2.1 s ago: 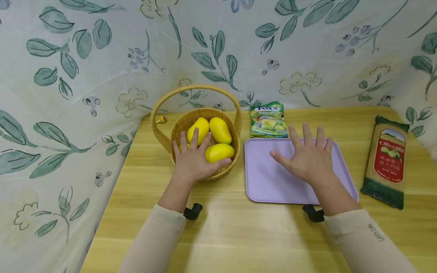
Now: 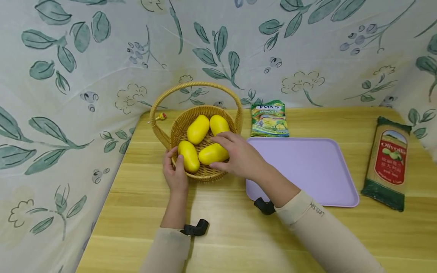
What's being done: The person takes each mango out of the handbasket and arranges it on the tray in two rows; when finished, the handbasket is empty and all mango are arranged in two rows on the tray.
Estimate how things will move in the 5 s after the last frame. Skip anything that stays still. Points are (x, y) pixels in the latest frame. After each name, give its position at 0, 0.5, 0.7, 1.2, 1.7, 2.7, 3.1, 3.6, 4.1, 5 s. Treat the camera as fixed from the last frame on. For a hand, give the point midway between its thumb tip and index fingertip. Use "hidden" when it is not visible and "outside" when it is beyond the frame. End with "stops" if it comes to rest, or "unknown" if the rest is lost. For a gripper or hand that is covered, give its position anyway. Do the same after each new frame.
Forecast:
yellow mango: (214, 154) (214, 154) (214, 154) (208, 154) (207, 155) (209, 142) (236, 159) (260, 155) (261, 136) (263, 138)
right hand: (213, 154) (208, 156) (208, 156) (209, 156) (210, 155) (212, 141) (238, 157) (260, 152) (264, 136) (272, 134)

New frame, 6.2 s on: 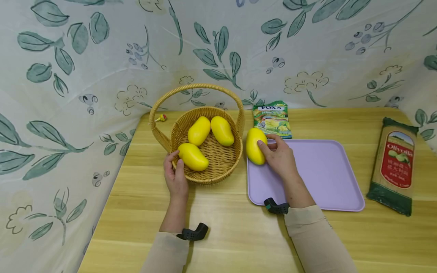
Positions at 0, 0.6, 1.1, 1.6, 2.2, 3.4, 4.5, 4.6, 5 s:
yellow mango: (193, 157) (193, 157) (193, 157) (193, 157) (193, 157) (191, 156) (190, 145) (192, 142) (200, 146)
right hand: (266, 139) (268, 139) (269, 130) (235, 155) (196, 152) (190, 151) (192, 141) (194, 138) (205, 140)

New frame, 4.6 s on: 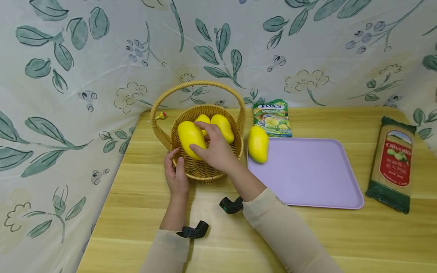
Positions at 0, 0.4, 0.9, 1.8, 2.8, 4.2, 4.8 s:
yellow mango: (193, 140) (201, 143) (215, 159) (254, 159) (296, 143) (302, 144) (302, 144)
right hand: (195, 136) (207, 138) (221, 154) (261, 154) (307, 135) (315, 137) (315, 130)

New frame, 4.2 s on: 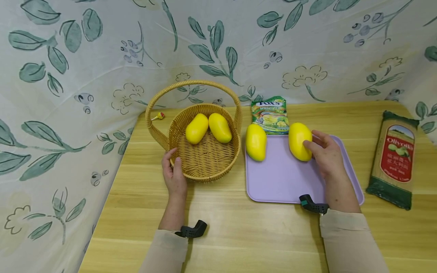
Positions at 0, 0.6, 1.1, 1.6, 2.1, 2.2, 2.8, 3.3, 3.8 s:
yellow mango: (197, 128) (197, 128) (197, 128) (197, 128) (197, 128) (197, 128) (197, 128) (187, 126) (188, 126)
right hand: (314, 134) (313, 127) (261, 149) (209, 157) (189, 128) (188, 126) (186, 122) (191, 124) (191, 126)

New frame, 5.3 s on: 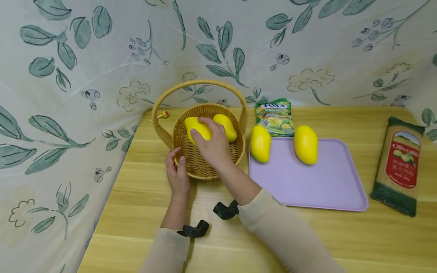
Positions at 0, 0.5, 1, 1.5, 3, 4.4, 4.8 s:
yellow mango: (198, 130) (208, 144) (219, 166) (235, 193) (265, 175) (262, 179) (260, 176)
right hand: (197, 124) (212, 139) (224, 162) (235, 183) (265, 164) (264, 167) (266, 162)

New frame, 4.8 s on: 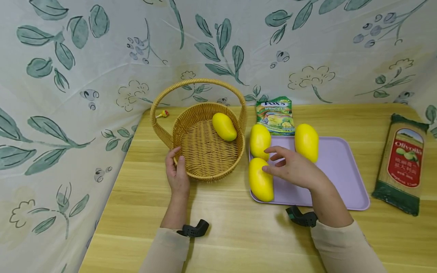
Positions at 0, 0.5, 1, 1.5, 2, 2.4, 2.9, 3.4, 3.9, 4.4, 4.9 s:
yellow mango: (225, 127) (225, 127) (225, 127) (225, 127) (225, 127) (213, 124) (213, 125) (214, 125) (214, 125) (211, 119) (200, 123)
right hand: (266, 161) (241, 177) (199, 170) (195, 123) (212, 116) (214, 119) (216, 122) (217, 124) (218, 124) (215, 117) (206, 121)

